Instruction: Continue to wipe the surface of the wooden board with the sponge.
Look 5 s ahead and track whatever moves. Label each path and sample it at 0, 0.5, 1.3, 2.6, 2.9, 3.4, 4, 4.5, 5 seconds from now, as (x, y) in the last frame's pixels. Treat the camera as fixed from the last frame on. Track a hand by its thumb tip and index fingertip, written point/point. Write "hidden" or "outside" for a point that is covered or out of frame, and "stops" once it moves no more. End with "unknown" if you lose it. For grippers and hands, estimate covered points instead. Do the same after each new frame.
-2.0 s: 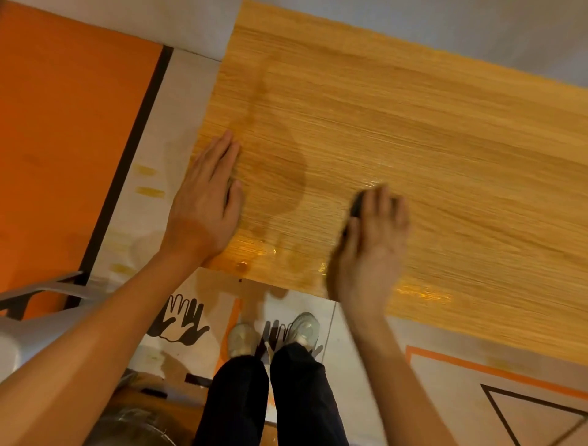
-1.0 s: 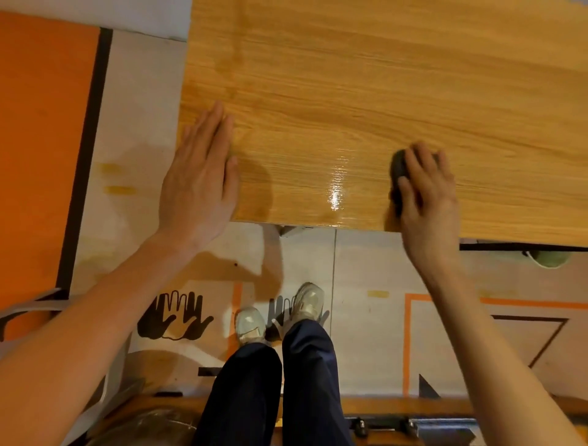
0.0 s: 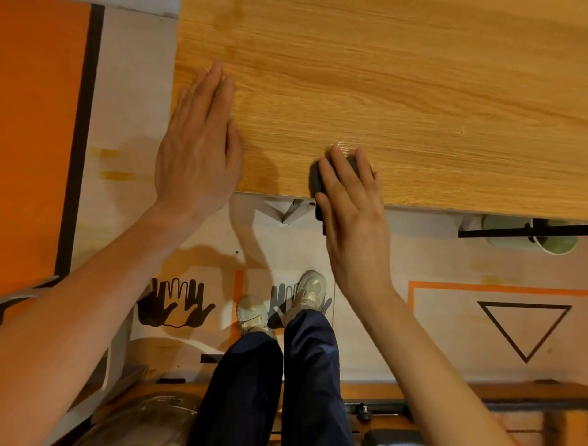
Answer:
dark gray sponge: (332, 182) (282, 189) (260, 172) (248, 121) (231, 141) (165, 152) (156, 175) (173, 158) (175, 122)
left hand: (229, 114)/(219, 68) (228, 114)/(221, 69) (207, 123)/(208, 83) (183, 164)/(157, 135) (182, 167)/(159, 138) (175, 193)/(147, 166) (157, 207)/(132, 186) (172, 185)/(151, 172) (172, 180)/(134, 175)
right hand: (326, 192)/(327, 158) (274, 208)/(269, 171) (254, 190)/(252, 154) (254, 133)/(225, 113) (231, 156)/(207, 134) (172, 164)/(143, 145) (177, 193)/(135, 176) (158, 151)/(154, 153) (161, 118)/(156, 119)

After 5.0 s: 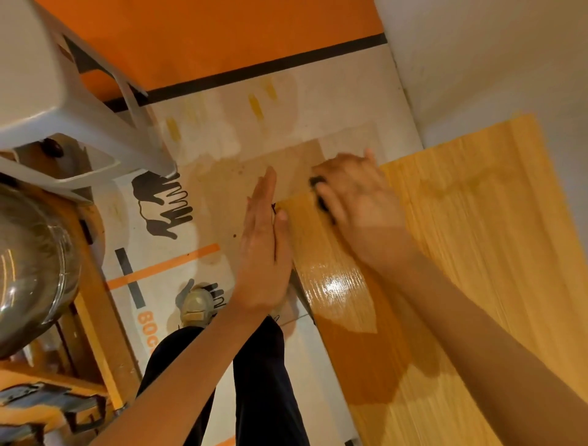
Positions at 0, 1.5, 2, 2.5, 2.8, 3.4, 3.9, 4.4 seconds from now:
dark gray sponge: (327, 189) (411, 227) (435, 179) (457, 135) (404, 162) (482, 149) (495, 137) (497, 121)
left hand: (278, 209)/(267, 172) (360, 167)/(350, 135) (362, 168)/(353, 163) (369, 172)/(361, 154) (368, 177)/(361, 161) (374, 176)/(370, 162) (385, 177)/(392, 140) (425, 187)/(424, 145)
right hand: (325, 180)/(322, 170) (398, 245)/(397, 210) (410, 139)/(405, 150) (451, 131)/(449, 117) (388, 173)/(395, 148) (479, 149)/(498, 129) (489, 138)/(504, 118) (504, 102)/(488, 125)

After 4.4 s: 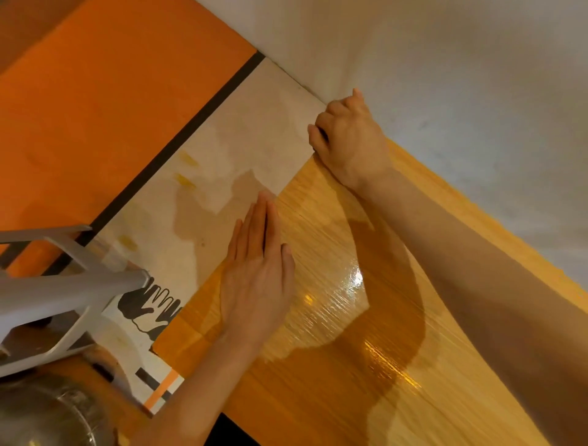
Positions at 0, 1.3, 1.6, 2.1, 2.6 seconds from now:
dark gray sponge: (327, 134) (414, 160) (359, 175) (353, 196) (240, 340)
left hand: (284, 244)/(266, 203) (283, 243)/(265, 202) (282, 244)/(266, 202) (275, 246)/(272, 198) (240, 317)/(253, 290)
right hand: (317, 120)/(326, 138) (404, 160)/(424, 143) (341, 193)/(352, 162) (344, 206)/(354, 167) (207, 354)/(244, 301)

